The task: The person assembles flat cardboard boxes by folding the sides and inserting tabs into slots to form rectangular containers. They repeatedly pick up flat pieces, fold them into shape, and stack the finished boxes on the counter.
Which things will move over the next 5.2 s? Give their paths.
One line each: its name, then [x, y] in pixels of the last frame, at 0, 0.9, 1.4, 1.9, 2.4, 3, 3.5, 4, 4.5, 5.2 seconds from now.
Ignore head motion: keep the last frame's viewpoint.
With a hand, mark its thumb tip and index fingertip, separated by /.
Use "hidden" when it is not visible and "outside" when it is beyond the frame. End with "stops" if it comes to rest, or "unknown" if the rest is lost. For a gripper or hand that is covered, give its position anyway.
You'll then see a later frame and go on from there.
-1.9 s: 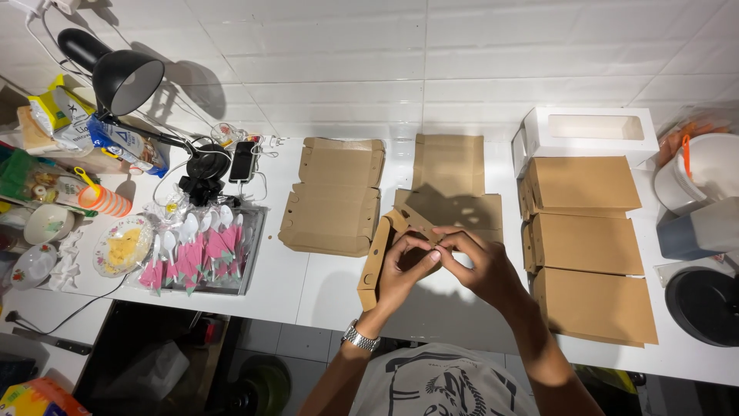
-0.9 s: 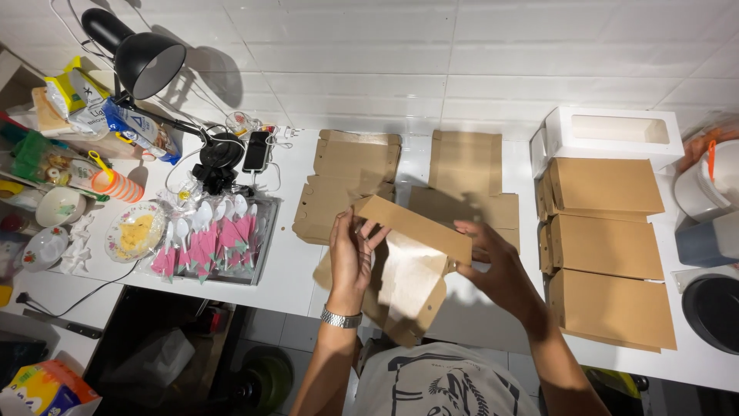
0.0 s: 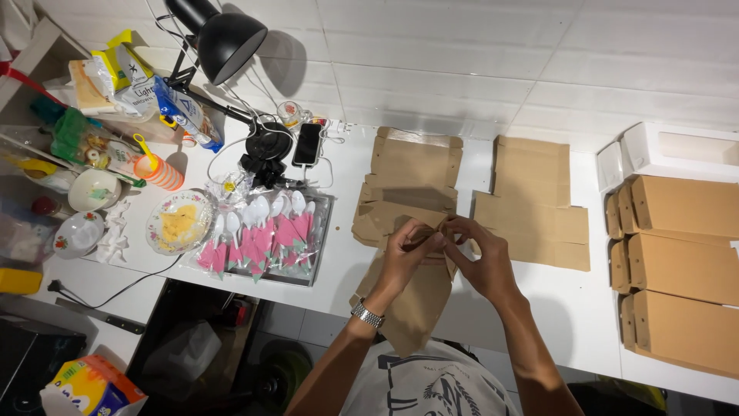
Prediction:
brown cardboard box: [410, 272] [354, 251] [355, 236] [348, 264] [388, 265] [414, 237] [415, 184] stops
left hand: [441, 235]/[437, 236] [370, 233]/[362, 198] [381, 250]/[377, 245] [356, 226]/[355, 233] [338, 233]/[329, 215] [381, 195]/[383, 208] [376, 189]/[376, 175] [401, 217]/[399, 194] [390, 214]/[386, 192] [393, 197]/[390, 182]
right hand: [442, 243]/[446, 226] [379, 251]/[386, 228] [376, 235]/[383, 245] [421, 258]/[395, 228] [421, 262]/[427, 239] [462, 207]/[454, 211] [447, 195]/[460, 185] [410, 212]/[426, 192] [410, 222]/[436, 198] [428, 200]/[439, 193]

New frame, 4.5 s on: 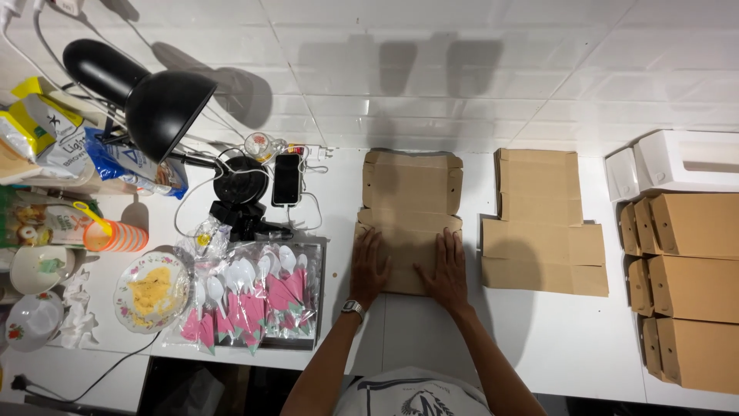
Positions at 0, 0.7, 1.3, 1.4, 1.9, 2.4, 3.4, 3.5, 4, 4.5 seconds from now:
brown cardboard box: [699, 287] [699, 287] [699, 287] [699, 287] [699, 287] [699, 287] [699, 287] [686, 280] [712, 314] [636, 319]
left hand: [389, 257]/[382, 234] [391, 240]/[385, 222] [388, 212]/[377, 195] [393, 194]/[385, 177] [400, 186]/[399, 156] [385, 247]/[374, 220] [639, 279]/[624, 267] [676, 259]/[646, 230] outside/[733, 290] [578, 352]/[566, 299]
right hand: [413, 264]/[438, 234] [430, 240]/[440, 230] [419, 212]/[441, 198] [421, 195]/[435, 181] [407, 188]/[436, 157] [406, 266]/[428, 231] outside outside [729, 364]/outside outside

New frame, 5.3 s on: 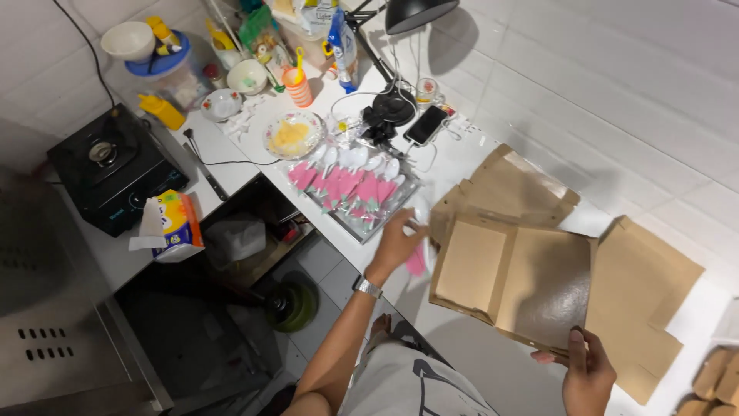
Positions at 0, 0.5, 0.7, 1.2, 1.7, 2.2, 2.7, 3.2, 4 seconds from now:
brown cardboard box: [514, 277] [462, 244] [450, 245] [447, 216] [447, 231] [461, 200] [423, 187] [439, 188] [438, 215]
wrapped plastic spoon with pink napkin: [417, 245] [355, 174] [336, 170] stops
left hand: [427, 227]/[416, 209] [382, 169]/[366, 151] [424, 179]/[438, 166] [461, 257]/[480, 244] [467, 234]/[470, 231] [462, 231]/[463, 231] [422, 160]/[415, 170] [455, 225]/[466, 200] [464, 247]/[461, 243]
right hand: [577, 333]/[568, 335] [509, 283]/[503, 280] [494, 277]/[492, 270] [463, 252]/[485, 244] [466, 233]/[477, 225] [454, 233]/[484, 220] [442, 288]/[469, 242] [445, 215]/[455, 208] [475, 215]/[469, 216]

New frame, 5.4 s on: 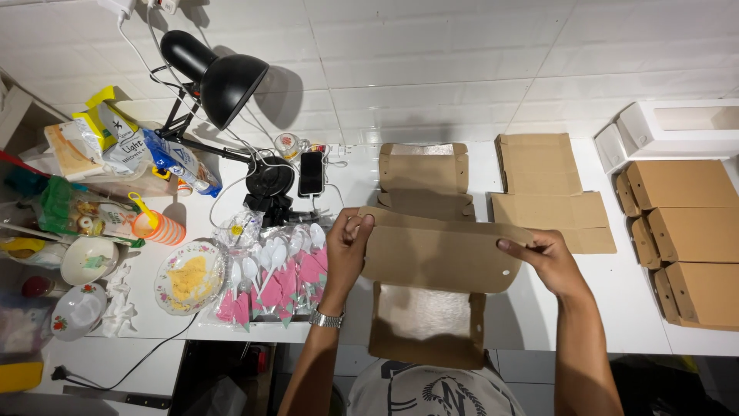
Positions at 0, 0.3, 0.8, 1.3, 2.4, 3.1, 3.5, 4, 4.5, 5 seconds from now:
brown cardboard box: [436, 277] [426, 254] [396, 222] [403, 267] [415, 279] [478, 253] [531, 294] [567, 241] [562, 220] [540, 272]
left hand: [366, 219]/[370, 219] [363, 217]/[361, 213] [418, 256]/[424, 248] [427, 247]/[428, 232] [464, 265]/[457, 267] [412, 231]/[422, 234] [555, 273]/[537, 257] [581, 219]/[571, 223] [533, 207]/[528, 208] [590, 246]/[561, 207]
right hand: [502, 248]/[496, 238] [470, 256]/[478, 217] [454, 234]/[442, 215] [444, 256]/[450, 240] [460, 258]/[460, 258] [559, 276]/[554, 242] [589, 257]/[593, 262] [604, 218]/[605, 222] [595, 227]/[605, 204] [586, 260]/[584, 238]

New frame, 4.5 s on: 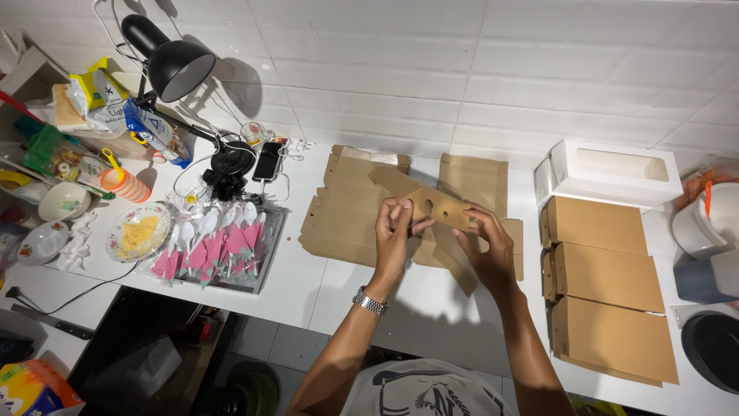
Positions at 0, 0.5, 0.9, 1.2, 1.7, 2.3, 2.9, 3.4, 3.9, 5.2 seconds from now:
brown cardboard box: [430, 222] [404, 267] [410, 248] [417, 255] [435, 254] [426, 282] [404, 279] [370, 227] [346, 197] [346, 191]
left hand: [407, 206]/[407, 208] [448, 249]/[436, 212] [447, 253]/[437, 220] [446, 254]/[429, 225] [434, 269]/[426, 230] [425, 240]/[421, 233] [350, 280]/[348, 266] [328, 225]/[332, 226] [313, 198]/[316, 184] [342, 216]/[345, 200]
right hand: [455, 232]/[464, 212] [446, 263]/[451, 243] [449, 256]/[451, 253] [450, 254]/[454, 256] [477, 251]/[477, 255] [454, 220]/[441, 231] [445, 269]/[442, 282] [406, 224]/[405, 226] [386, 202]/[395, 190] [352, 209]/[366, 198]

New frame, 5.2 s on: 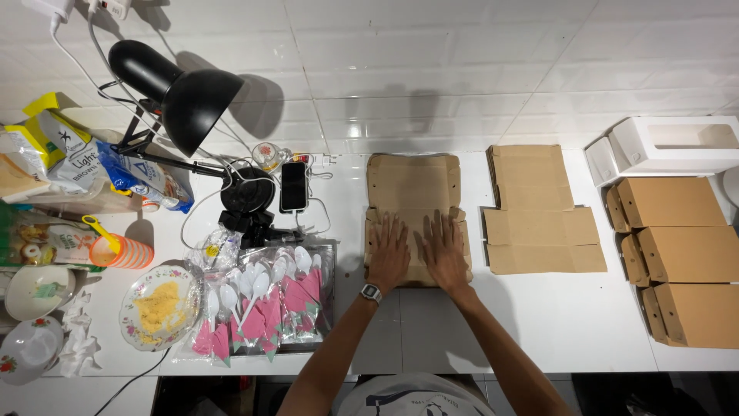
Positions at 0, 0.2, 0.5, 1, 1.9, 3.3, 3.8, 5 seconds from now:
brown cardboard box: [415, 220] [412, 220] [413, 220] [412, 220] [416, 226] [430, 228] stops
brown cardboard box: [702, 314] [702, 314] [702, 314] [702, 314] [702, 314] [686, 309] [690, 323] [538, 306]
left hand: [409, 246]/[407, 225] [406, 254]/[400, 228] [390, 245]/[384, 228] [406, 240]/[389, 213] [405, 185]/[397, 161] [675, 345]/[659, 327] outside/[691, 312] [512, 341]/[503, 317]
right hand: [422, 237]/[431, 220] [420, 248]/[432, 227] [434, 240]/[446, 225] [422, 234]/[438, 214] [410, 184]/[431, 161] outside outside [625, 336]/[616, 333]

